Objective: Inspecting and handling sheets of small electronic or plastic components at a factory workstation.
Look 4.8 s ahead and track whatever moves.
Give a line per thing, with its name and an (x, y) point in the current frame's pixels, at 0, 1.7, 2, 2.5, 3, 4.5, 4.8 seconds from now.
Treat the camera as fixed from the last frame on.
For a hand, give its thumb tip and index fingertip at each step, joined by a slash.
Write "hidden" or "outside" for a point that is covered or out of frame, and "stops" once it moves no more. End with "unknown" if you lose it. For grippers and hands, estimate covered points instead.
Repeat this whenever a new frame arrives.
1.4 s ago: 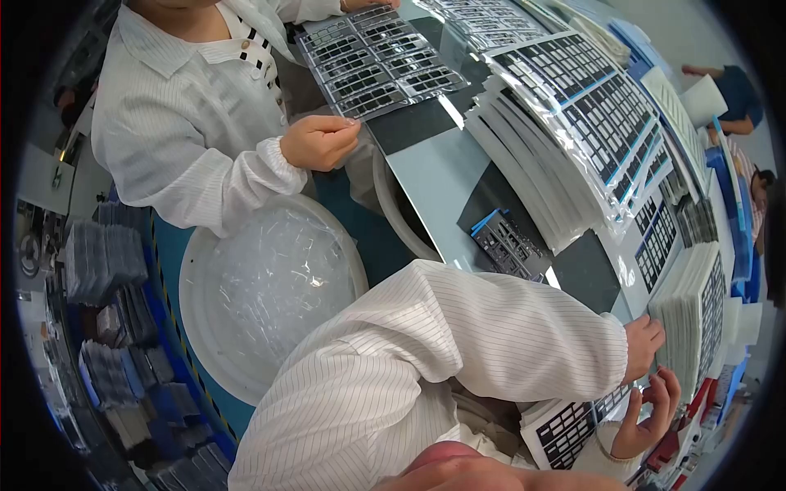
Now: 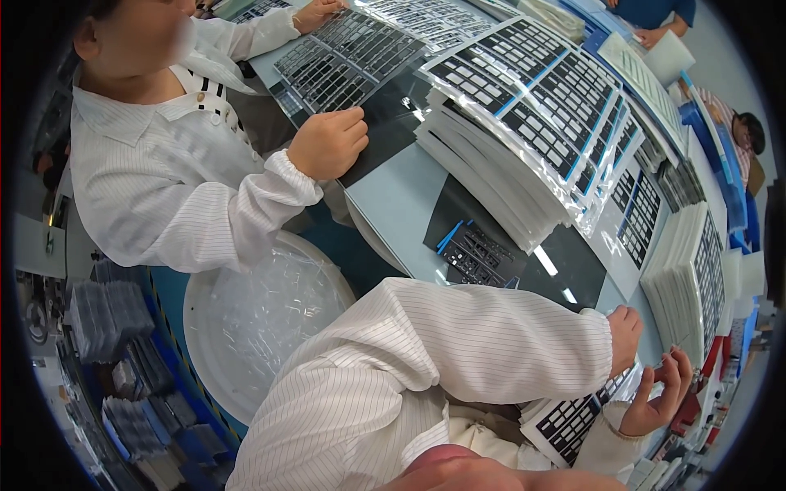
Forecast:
left hand: (607, 361)/(611, 342) (616, 324)/(622, 322) (616, 323)/(623, 321) (618, 323)/(624, 322) (618, 323)/(623, 321) (613, 344)/(637, 308) (613, 336)/(642, 306)
right hand: (652, 367)/(666, 357) (607, 420)/(621, 407) (606, 418)/(621, 405) (606, 417)/(621, 404) (606, 416)/(621, 403) (647, 402)/(653, 393) (646, 401)/(652, 393)

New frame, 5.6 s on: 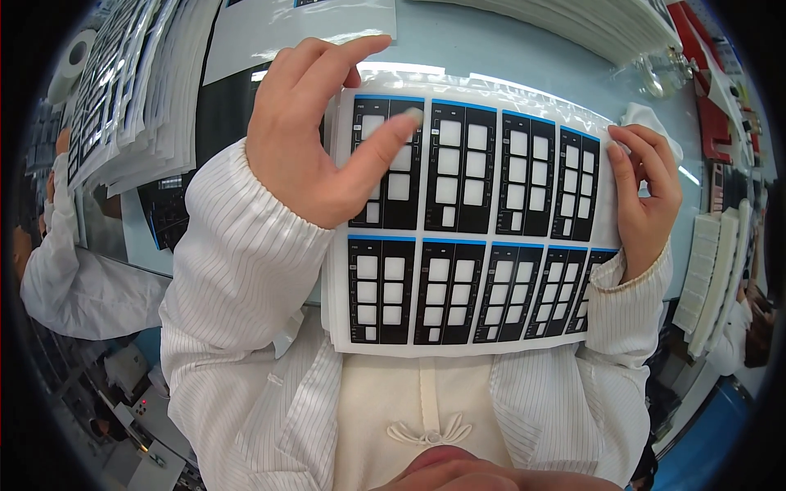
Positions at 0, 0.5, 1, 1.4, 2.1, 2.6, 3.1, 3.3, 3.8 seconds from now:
white backing sheet with two rows of black panels: (489, 238) (487, 239) (489, 255) (490, 256) (486, 205) (477, 190) (473, 200) (476, 190) (474, 205)
black panel with blue stripe: (387, 166) (387, 166) (385, 168) (390, 168) (392, 143) (361, 84) (181, 207) (113, 253) (178, 224)
left hand: (380, 126)/(385, 44) (366, 108)/(373, 48) (358, 239)/(373, 89) (355, 240)/(374, 91) (350, 194)/(370, 87) (350, 106)/(375, 51) (187, 292)/(123, 171) (150, 289)/(103, 256) (188, 247)/(140, 252)

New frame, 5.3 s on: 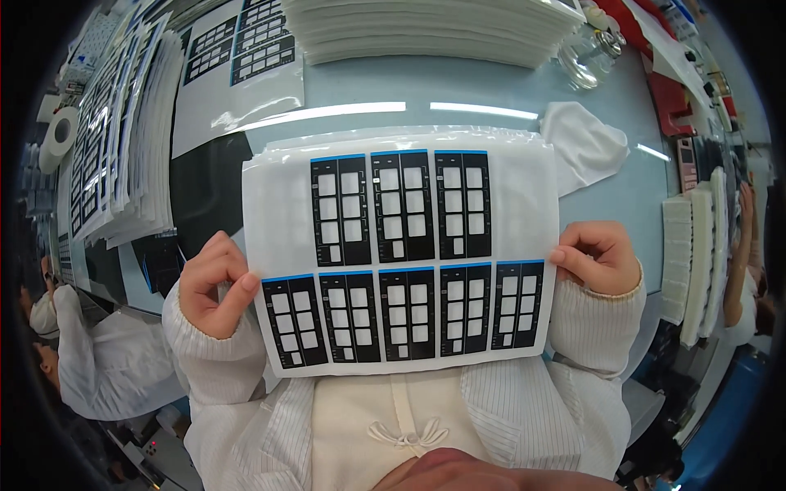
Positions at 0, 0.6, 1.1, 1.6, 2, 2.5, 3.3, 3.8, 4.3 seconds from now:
white backing sheet with two rows of black panels: (404, 264) (410, 268) (410, 260) (406, 254) (405, 255) (406, 256) (406, 254) (398, 244) (410, 250)
left hand: (257, 277)/(245, 289) (254, 271)/(250, 287) (245, 257)/(251, 271) (243, 246)/(245, 264) (243, 244)/(244, 264) (243, 248)/(246, 268) (251, 253)/(263, 268) (233, 272)/(227, 277) (444, 351)/(480, 294)
right hand: (555, 251)/(564, 261) (563, 252)/(571, 268) (563, 237)/(569, 255) (561, 229)/(565, 249) (563, 229)/(568, 247) (565, 221)/(571, 242) (570, 213)/(577, 235) (541, 234)/(547, 250) (535, 248)/(533, 251)

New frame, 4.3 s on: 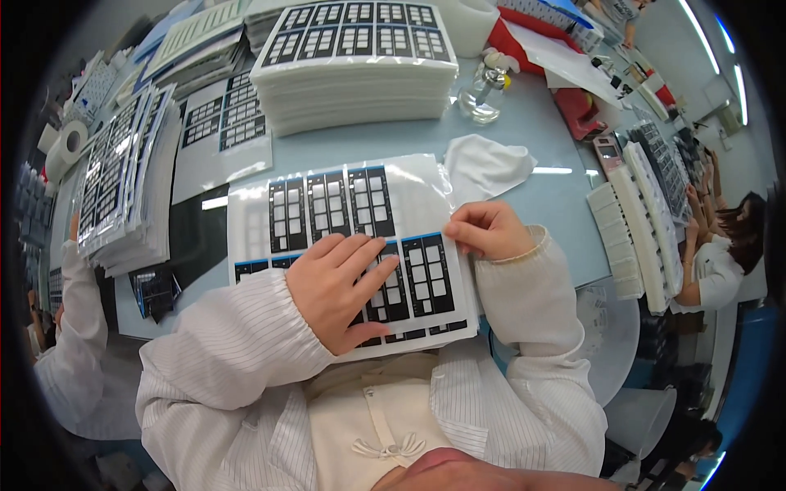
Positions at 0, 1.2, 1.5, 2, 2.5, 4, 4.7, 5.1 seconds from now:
white backing sheet with two rows of black panels: (344, 245) (357, 241) (336, 240) (339, 247) (335, 251) (351, 245) (263, 266) (263, 266)
black panel with blue stripe: (384, 285) (299, 308) (131, 308) (172, 293) (165, 284) (157, 291) hidden hidden
left hand: (380, 325)/(394, 260) (266, 294)/(268, 283) (118, 296)/(116, 298) (177, 288)/(167, 291) (180, 303)/(158, 275) (172, 307)/(162, 288) (238, 172)/(238, 171) (232, 175)/(240, 180)
right hand: (446, 229)/(449, 236) (457, 231)/(468, 227) (459, 234)/(470, 229) (458, 241)/(471, 235) (455, 243)/(469, 236) (470, 234)/(478, 230) (263, 164)/(259, 147) (253, 159)/(249, 153)

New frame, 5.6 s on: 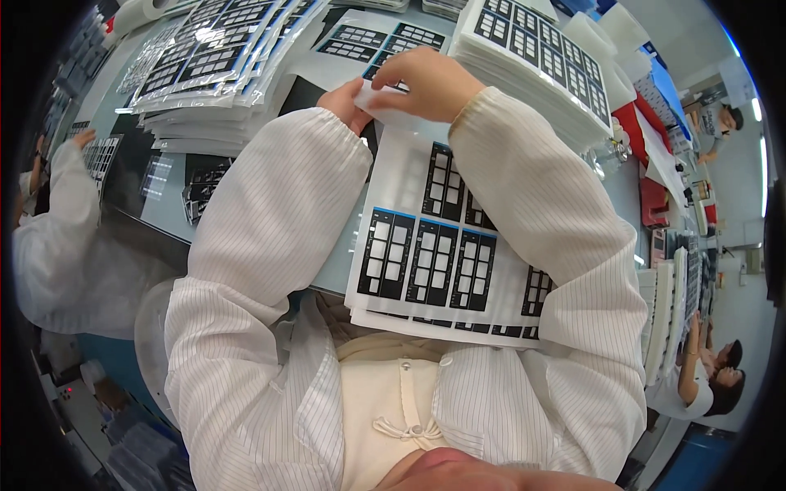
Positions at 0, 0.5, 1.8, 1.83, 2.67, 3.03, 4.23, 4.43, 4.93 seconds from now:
glossy backing sheet with a few black panels: (368, 68) (360, 59) (370, 60) (370, 61) (369, 62) (369, 63) (367, 62) (369, 49) (363, 48)
black panel with blue stripe: (395, 83) (393, 75) (414, 164) (414, 166) (405, 167) (404, 168) stops
black panel with blue stripe: (346, 50) (346, 50) (346, 50) (346, 50) (346, 50) (346, 50) (346, 50) (346, 50) (381, 14)
right hand: (390, 91)/(384, 80) (411, 74)/(362, 62) (411, 201)/(382, 91) (411, 204)/(386, 96) (399, 205)/(414, 106) (396, 209)/(407, 113) (418, 67)/(415, 40) (405, 43)/(394, 19) (402, 24)/outside

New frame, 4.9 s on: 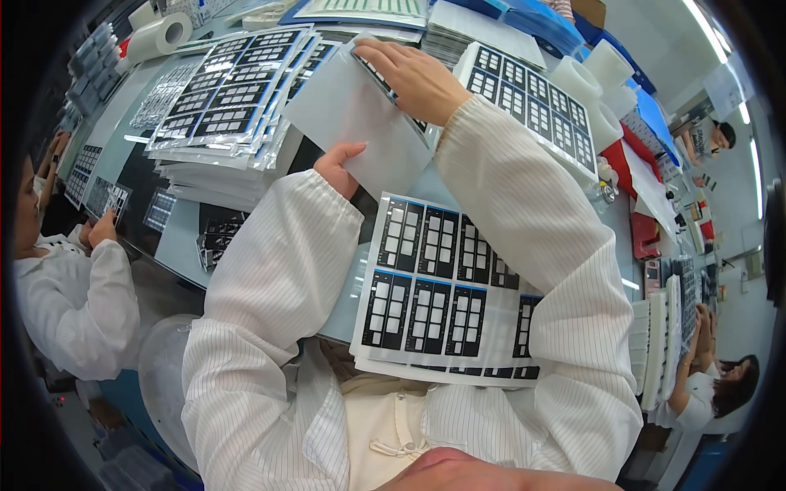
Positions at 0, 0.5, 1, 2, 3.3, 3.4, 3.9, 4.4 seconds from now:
glossy backing sheet with a few black panels: (362, 110) (361, 118) (363, 119) (360, 125) (365, 129) (361, 128) (359, 116) (353, 115)
black panel with blue stripe: (378, 76) (372, 83) (384, 74) (515, 321) (501, 324) stops
left hand: (357, 140)/(371, 134) (351, 145)/(366, 135) (337, 140)/(352, 129) (318, 134)/(332, 127) (340, 130)/(349, 121) (358, 141)/(359, 130) (360, 163)/(361, 145) (342, 148)/(360, 134)
right hand: (398, 86)/(356, 49) (391, 99)/(342, 58) (394, 99)/(354, 51) (509, 355)/(518, 275) (534, 319)/(557, 250) (533, 283)/(548, 218) (434, 136)/(399, 98) (421, 149)/(387, 96)

